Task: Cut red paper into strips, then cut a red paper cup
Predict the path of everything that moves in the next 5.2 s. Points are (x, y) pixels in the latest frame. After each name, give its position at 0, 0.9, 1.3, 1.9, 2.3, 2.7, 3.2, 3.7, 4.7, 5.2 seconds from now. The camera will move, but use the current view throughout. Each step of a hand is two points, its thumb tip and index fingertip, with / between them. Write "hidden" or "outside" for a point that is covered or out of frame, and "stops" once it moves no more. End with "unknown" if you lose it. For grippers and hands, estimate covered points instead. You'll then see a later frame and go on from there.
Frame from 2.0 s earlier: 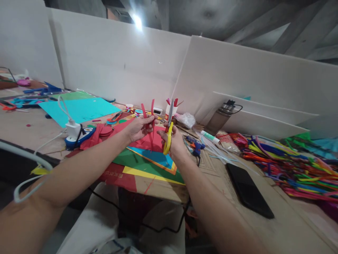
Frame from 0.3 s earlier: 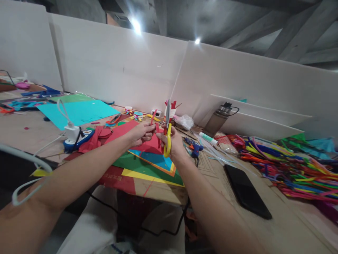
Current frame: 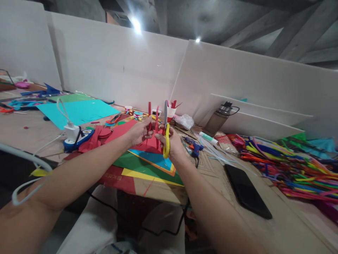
yellow and red handled scissors: (166, 128) (165, 129) (165, 128) (175, 125) (178, 123) (184, 121) (185, 121) (176, 126) (166, 127) (161, 128)
long red paper strip: (157, 121) (154, 124) (153, 121) (149, 144) (150, 146) (158, 132) (159, 123) (150, 120) (148, 116) (143, 119)
short red paper strip: (149, 111) (147, 110) (147, 109) (152, 113) (160, 122) (157, 122) hidden hidden hidden hidden
left hand: (155, 117)/(155, 123) (156, 121)/(152, 124) (156, 121)/(153, 123) (160, 128)/(159, 131) (163, 136)/(158, 139) (159, 134)/(155, 138) (149, 119)/(147, 121) (154, 119)/(151, 122) (146, 113)/(142, 116) (139, 112)/(135, 112)
right hand: (154, 135)/(161, 128) (153, 136)/(160, 128) (154, 135)/(159, 128) (168, 122)/(169, 123) (165, 125)/(173, 122) (170, 123)/(178, 119) (172, 124)/(180, 120) (164, 128)/(172, 125) unknown

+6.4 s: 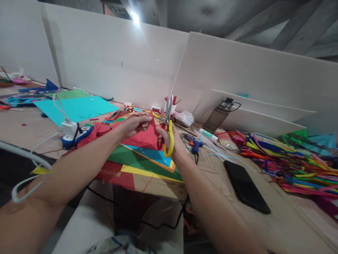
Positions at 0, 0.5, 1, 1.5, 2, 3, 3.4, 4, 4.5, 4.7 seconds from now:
yellow and red handled scissors: (168, 123) (155, 130) (154, 130) (154, 130) (154, 129) (153, 131) (153, 131) (161, 125) (168, 123) (169, 122)
long red paper strip: (153, 121) (142, 113) (144, 114) (143, 113) (141, 111) (141, 112) (141, 112) (145, 114) (153, 122) (155, 125)
left hand: (153, 118)/(147, 120) (140, 108)/(136, 110) (140, 108)/(137, 110) (140, 108)/(138, 110) (140, 107)/(137, 111) (140, 107)/(134, 110) (140, 107)/(135, 110) (145, 110)/(139, 113) (153, 118)/(149, 122) (155, 121)/(152, 123)
right hand: (156, 126)/(161, 124) (148, 132)/(152, 136) (147, 133)/(153, 139) (147, 133)/(154, 140) (148, 133)/(153, 140) (146, 134)/(149, 137) (146, 133)/(149, 137) (155, 126)/(156, 127) (156, 129)/(162, 123) (157, 128)/(164, 122)

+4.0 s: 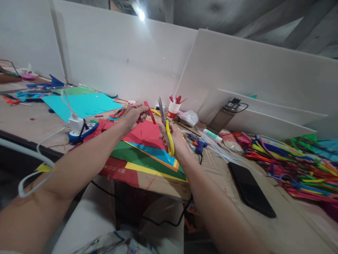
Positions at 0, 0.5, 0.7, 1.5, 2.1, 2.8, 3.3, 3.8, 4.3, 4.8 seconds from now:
yellow and red handled scissors: (165, 123) (172, 121) (174, 121) (162, 125) (159, 127) stops
long red paper strip: (150, 112) (158, 120) (160, 124) (149, 109) (150, 112) (150, 111) (149, 108) (150, 110) stops
left hand: (150, 108)/(144, 111) (158, 116)/(153, 120) (160, 119)/(157, 121) (149, 108)/(145, 109) (150, 110)/(147, 111) stops
right hand: (159, 124)/(161, 125) (160, 127)/(167, 121) (162, 126)/(169, 121) (157, 127)/(158, 130) (154, 129)/(155, 133) stops

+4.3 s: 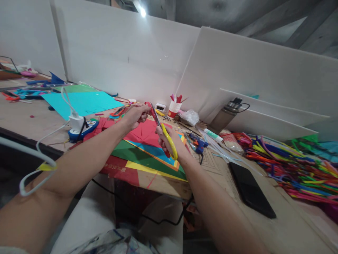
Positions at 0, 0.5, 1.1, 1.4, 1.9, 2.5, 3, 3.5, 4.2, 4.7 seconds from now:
left hand: (152, 109)/(147, 111) (151, 109)/(147, 111) (153, 110)/(147, 113) (153, 111)/(147, 113) (153, 110)/(147, 112) (148, 102)/(145, 106) stops

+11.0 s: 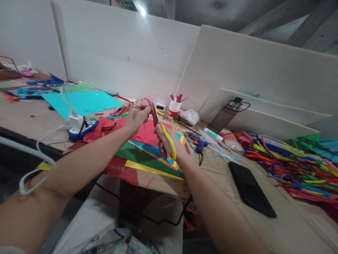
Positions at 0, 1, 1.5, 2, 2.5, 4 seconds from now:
left hand: (152, 107)/(148, 110) (152, 107)/(148, 110) (153, 106)/(146, 111) (148, 104)/(142, 107) stops
right hand: (159, 124)/(154, 134) (155, 125)/(154, 131) (154, 125)/(153, 130) (153, 127)/(153, 134) stops

